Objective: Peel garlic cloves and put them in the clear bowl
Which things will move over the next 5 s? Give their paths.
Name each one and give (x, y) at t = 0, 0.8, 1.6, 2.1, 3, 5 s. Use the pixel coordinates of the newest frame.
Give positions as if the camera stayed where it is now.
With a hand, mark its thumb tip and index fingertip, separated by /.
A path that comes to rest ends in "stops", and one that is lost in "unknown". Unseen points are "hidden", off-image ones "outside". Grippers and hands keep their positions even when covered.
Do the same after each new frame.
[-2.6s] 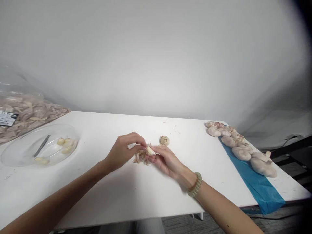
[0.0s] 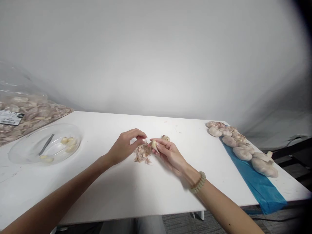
pale garlic clove: (155, 146) (150, 148) (157, 139) (156, 140) (151, 148) (156, 142)
left hand: (144, 140)/(147, 140) (148, 143)/(150, 145) (147, 145)/(149, 150) (142, 140)/(146, 141) (147, 146)/(148, 148) (143, 150)/(148, 155)
right hand: (156, 143)/(152, 140) (152, 146)/(148, 143) (160, 138)/(157, 134) (158, 140)/(155, 134) (153, 145)/(149, 145) (160, 137)/(158, 142)

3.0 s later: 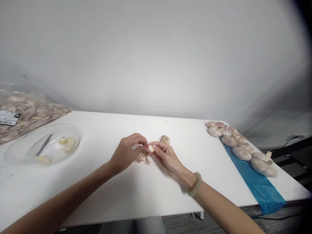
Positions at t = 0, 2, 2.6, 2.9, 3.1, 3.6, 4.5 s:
pale garlic clove: (151, 148) (156, 142) (155, 145) (154, 148) stops
left hand: (147, 147)/(148, 148) (143, 151)/(147, 155) (141, 142)/(146, 145) (146, 143)/(149, 142) (148, 148)/(151, 149) (145, 145)/(147, 150) (144, 147)/(146, 152)
right hand: (153, 145)/(149, 145) (160, 138)/(157, 143) (157, 141)/(153, 138) (156, 143)/(152, 142) (156, 143)/(150, 143) stops

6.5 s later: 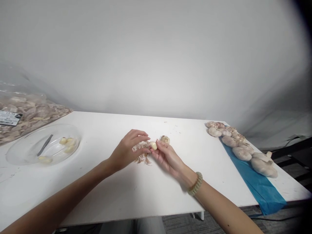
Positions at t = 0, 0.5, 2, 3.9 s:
pale garlic clove: (154, 146) (152, 146) (148, 151) (123, 122)
left hand: (149, 149)/(151, 140) (144, 146)/(148, 147) (139, 136)/(142, 137) (127, 126)/(124, 121)
right hand: (157, 141)/(154, 144) (156, 141)/(153, 146) (151, 151)/(149, 148) (154, 148)/(152, 140)

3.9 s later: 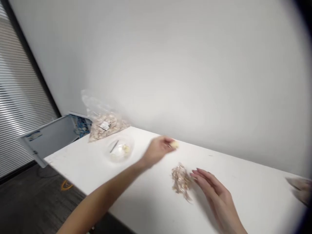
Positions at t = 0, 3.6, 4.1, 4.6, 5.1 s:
partial garlic bulb: hidden (212, 174) (211, 173) (208, 172) (198, 174)
right hand: (201, 180)/(197, 171) (213, 178)/(218, 174) (212, 178)/(220, 175) (210, 178)/(223, 176) (195, 184)/(195, 167)

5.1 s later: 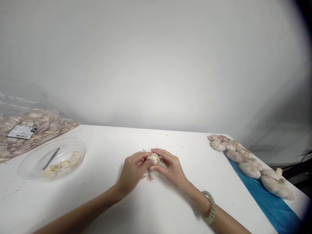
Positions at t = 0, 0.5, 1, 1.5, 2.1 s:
partial garlic bulb: (154, 159) (158, 160) (172, 151) stops
left hand: (151, 160)/(154, 156) (151, 154)/(153, 159) (146, 152)/(147, 159) (148, 155)/(149, 160) (150, 162)/(152, 161)
right hand: (152, 168)/(152, 153) (157, 163)/(153, 153) (169, 153)/(171, 146) (152, 165)/(150, 153) (155, 162)/(151, 161)

